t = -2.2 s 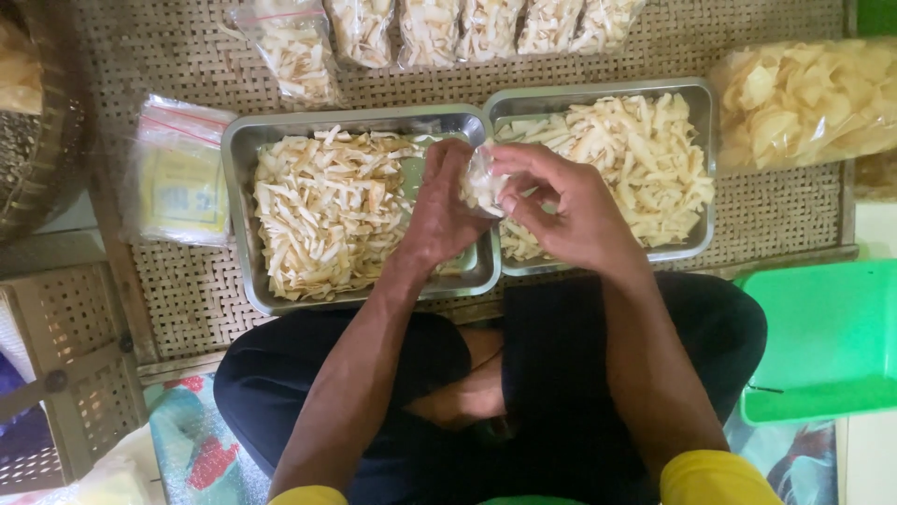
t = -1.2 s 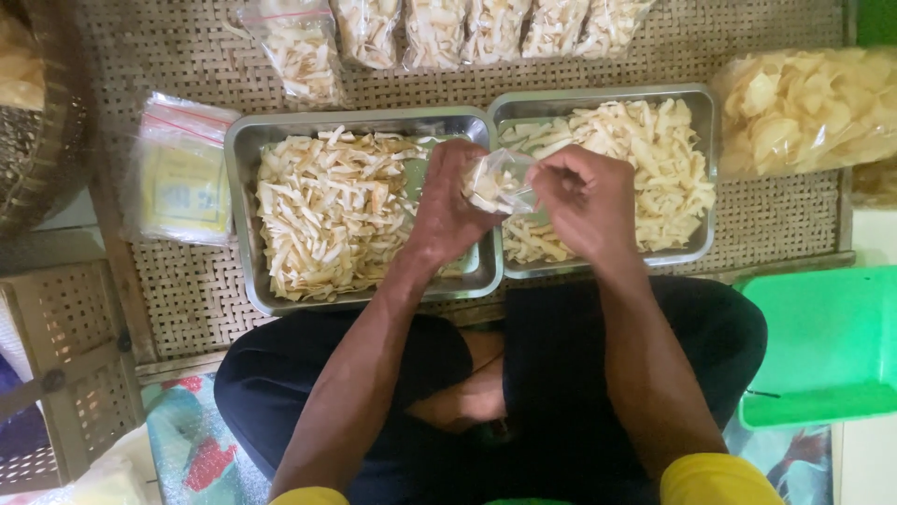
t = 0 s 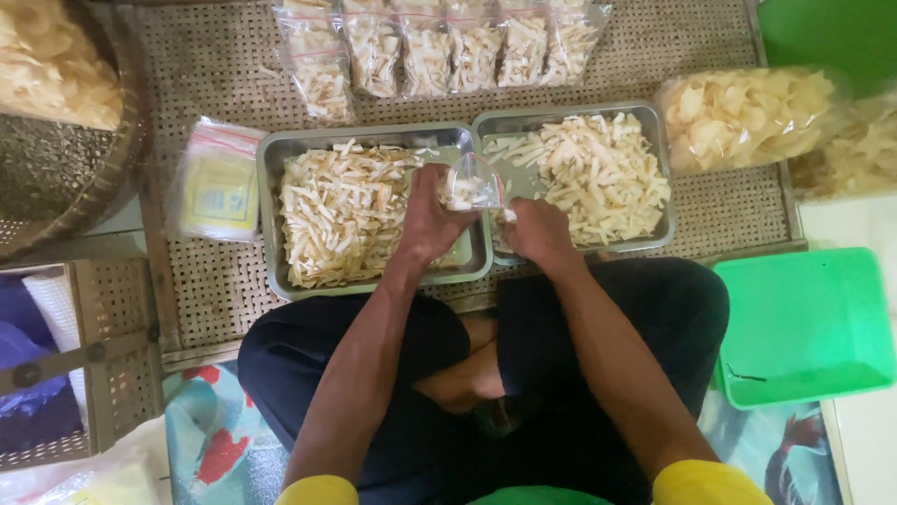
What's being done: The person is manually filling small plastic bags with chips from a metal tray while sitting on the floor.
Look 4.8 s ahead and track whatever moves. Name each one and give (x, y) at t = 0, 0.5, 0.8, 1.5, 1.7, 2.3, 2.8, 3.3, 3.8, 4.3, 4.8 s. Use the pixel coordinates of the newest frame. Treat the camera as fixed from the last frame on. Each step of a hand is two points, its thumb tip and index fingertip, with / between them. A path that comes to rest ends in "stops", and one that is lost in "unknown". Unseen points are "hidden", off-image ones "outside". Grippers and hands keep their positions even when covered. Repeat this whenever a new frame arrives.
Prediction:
handful of pale chip strips: (507, 215) (517, 201) (534, 184) (504, 169) (507, 169) (518, 174) (513, 182) (512, 184) (515, 180) (511, 180) hidden
left hand: (480, 214)/(449, 175) (482, 213)/(454, 174) (482, 213)/(458, 175) (485, 211)/(465, 172) (484, 210)/(467, 173) (488, 213)/(473, 174) stops
right hand: (510, 228)/(516, 220) (517, 197)/(525, 208) (535, 175)/(529, 184) (494, 175)/(493, 177) (500, 179)/(500, 190) (509, 178)/(506, 168) (505, 186)/(499, 185) (502, 191)/(503, 201) (512, 185)/(504, 189) (503, 194)/(500, 197) (519, 184)/(502, 172)

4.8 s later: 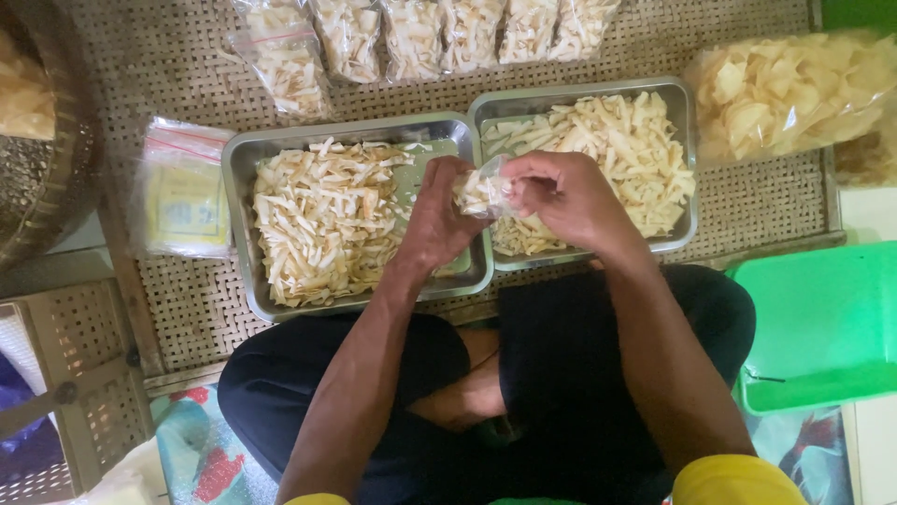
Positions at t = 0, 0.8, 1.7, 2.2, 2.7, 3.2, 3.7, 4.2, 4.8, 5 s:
small clear zip bag of chips: (482, 192) (487, 216) (481, 262) (478, 284) (464, 268) (437, 237) (440, 239) (473, 205) (481, 194) (482, 189)
pinch of pale chip strips: hidden hidden hidden hidden hidden (527, 214) (512, 211) (555, 156) (498, 174) hidden
left hand: (492, 218)/(473, 173) (497, 249)/(479, 192) (489, 288)/(471, 246) (498, 307)/(482, 268) (497, 292)/(472, 239) (470, 261)/(440, 224) (476, 260)/(451, 223) (503, 233)/(481, 194) (510, 219)/(497, 179) (514, 214)/(503, 169)
right hand: (523, 194)/(503, 178) (505, 219)/(503, 208) (517, 260)/(497, 255) (497, 290)/(475, 268) (488, 256)/(476, 250) (521, 229)/(528, 207) (511, 220)/(511, 208) (543, 168)/(555, 155) (498, 184)/(494, 167) (501, 185)/(494, 175)

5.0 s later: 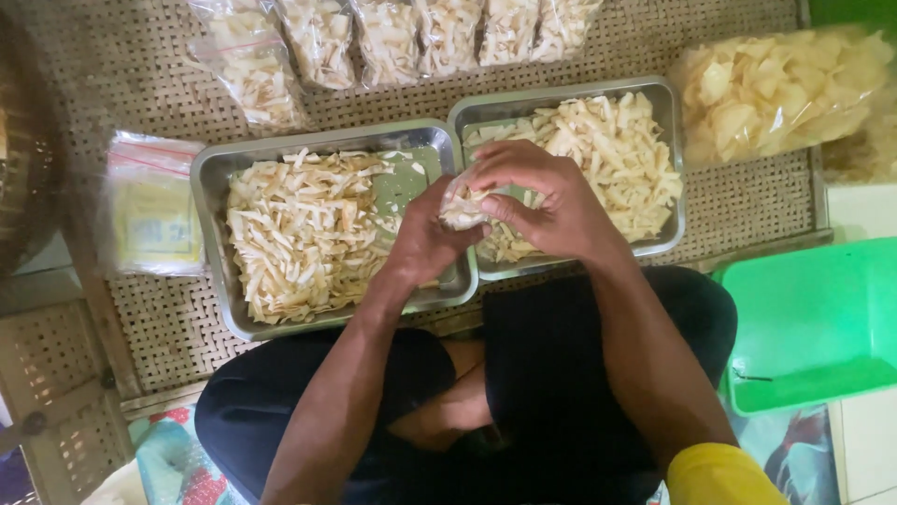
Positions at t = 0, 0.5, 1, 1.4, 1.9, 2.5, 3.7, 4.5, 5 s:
small clear zip bag of chips: (462, 205) (466, 201) (468, 204) (467, 195) (466, 196) (469, 189) (458, 195) (477, 215) (465, 223)
pinch of pale chip strips: hidden hidden hidden hidden hidden hidden (536, 193) (498, 187) hidden
left hand: (497, 227)/(485, 182) (488, 231)/(480, 187) (487, 227)/(480, 186) (486, 223)/(478, 184) (481, 225)/(474, 184) (473, 213)/(461, 172) (480, 221)/(459, 180) (493, 243)/(478, 197) (498, 247)/(483, 202)
right hand: (481, 202)/(473, 193) (489, 196)/(482, 197) (486, 197)/(472, 185) (488, 209)/(491, 209) (479, 222)/(471, 206) (506, 172)/(507, 163) (529, 196)/(536, 178) (489, 183)/(496, 169) (483, 227)/(474, 222)

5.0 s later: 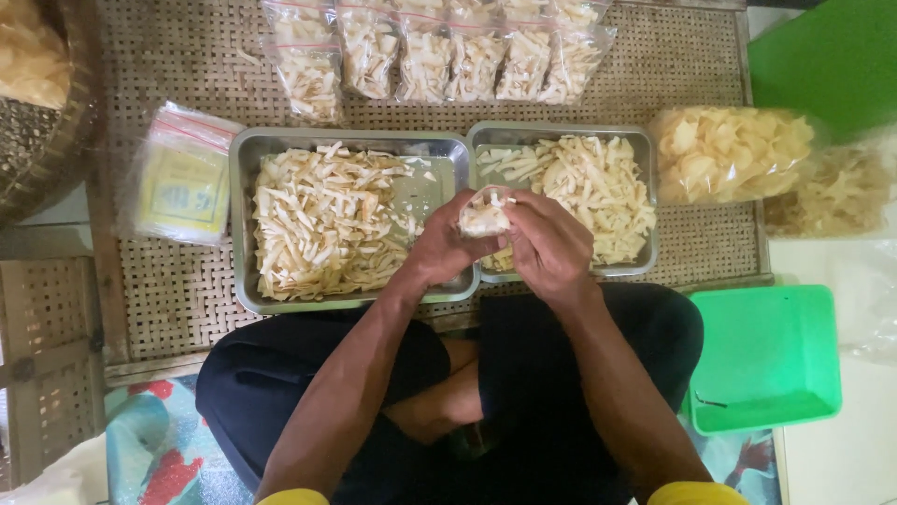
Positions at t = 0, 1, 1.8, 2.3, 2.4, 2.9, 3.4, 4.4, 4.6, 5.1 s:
small clear zip bag of chips: (485, 213) (486, 221) (494, 222) (493, 219) (493, 221) (495, 207) (487, 194) (462, 186) (466, 191) (471, 208)
left hand: (507, 241)/(497, 202) (506, 240)/(501, 211) (509, 246)/(503, 214) (503, 239)/(499, 203) (501, 238)/(500, 203) (512, 245)/(505, 196) (490, 228)/(482, 182) (488, 211)/(469, 168) (487, 216)/(469, 178) (485, 223)/(480, 188)
right hand: (506, 212)/(500, 205) (513, 212)/(489, 217) (518, 220)/(516, 219) (519, 230)/(526, 234) (508, 237)/(515, 232) (508, 202)/(516, 195) (551, 168)/(545, 177) (485, 252)/(484, 246) (496, 239)/(493, 237) (532, 194)/(540, 185)

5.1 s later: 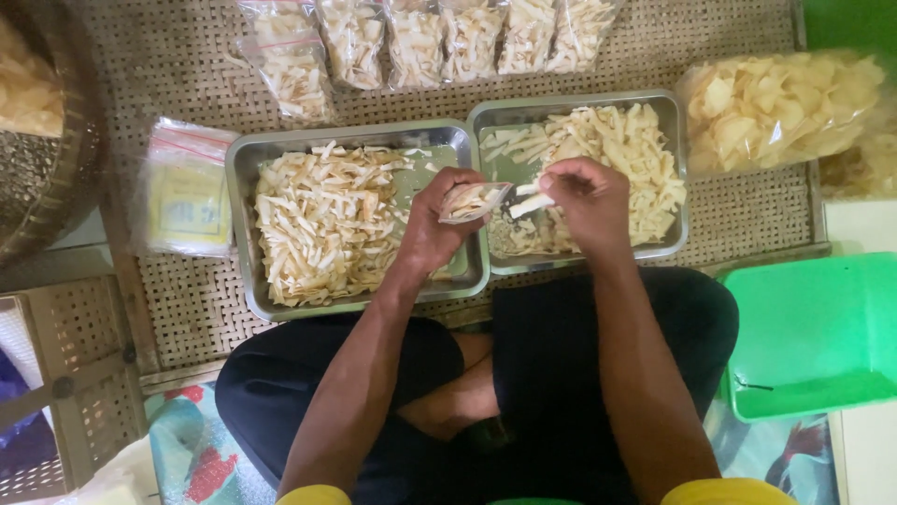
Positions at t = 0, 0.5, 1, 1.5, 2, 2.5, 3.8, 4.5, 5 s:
small clear zip bag of chips: (472, 202) (473, 201) (474, 198) (474, 203) (481, 208) (489, 182) (453, 158) (458, 167) (448, 152)
long pale chip strips: (531, 201) (520, 177) hidden hidden hidden hidden hidden hidden hidden
left hand: (488, 217)/(480, 180) (494, 217)/(484, 187) (500, 226)/(488, 187) (504, 234)/(498, 192) (502, 236)/(504, 192) (505, 215)/(510, 158) (484, 188)/(475, 131) (487, 195)/(478, 146) (477, 184)/(465, 130)
right hand: (538, 181)/(547, 171) (545, 156)/(548, 147) (510, 197)/(501, 195) (500, 202)/(488, 204) (502, 200)/(473, 191) (504, 160)/(490, 158) (479, 145)/(476, 137) (491, 160)/(477, 154) (496, 154)/(476, 146)

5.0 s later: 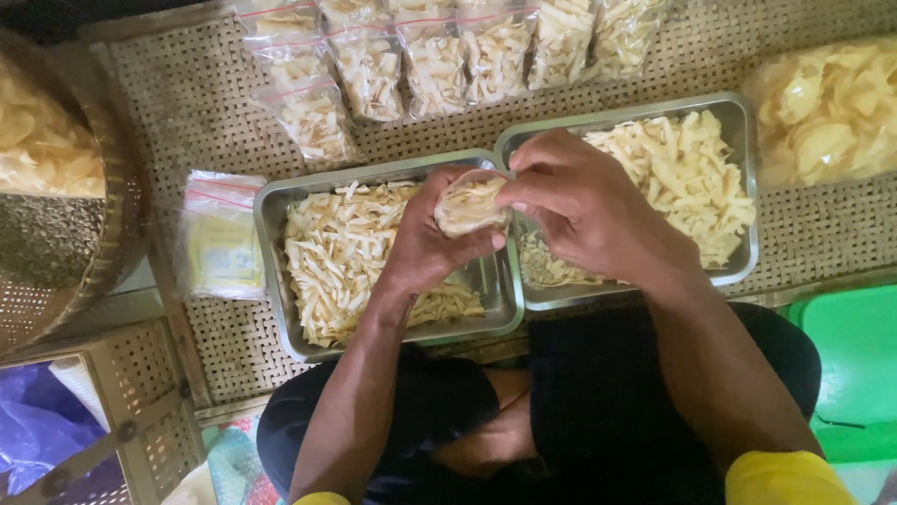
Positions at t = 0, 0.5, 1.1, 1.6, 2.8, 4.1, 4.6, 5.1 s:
small clear zip bag of chips: (471, 205) (472, 209) (467, 200) (477, 195) (428, 171) (517, 238) (527, 243) (521, 253)
pinch of pale chip strips: hidden hidden hidden hidden (525, 177) (576, 233) (554, 236) hidden
left hand: (504, 240)/(489, 180) (503, 242)/(490, 189) (501, 230)/(486, 167) (502, 243)/(489, 177) (463, 210)/(437, 151) (540, 270)/(529, 204) (550, 283)/(545, 220) (547, 288)/(548, 233)
right hand: (524, 203)/(501, 199) (521, 202)/(508, 208) (497, 198)/(493, 191) (519, 192)/(501, 192) (540, 194)/(530, 183) (579, 218)/(581, 206) (559, 226)/(572, 209) (540, 252)/(523, 254)

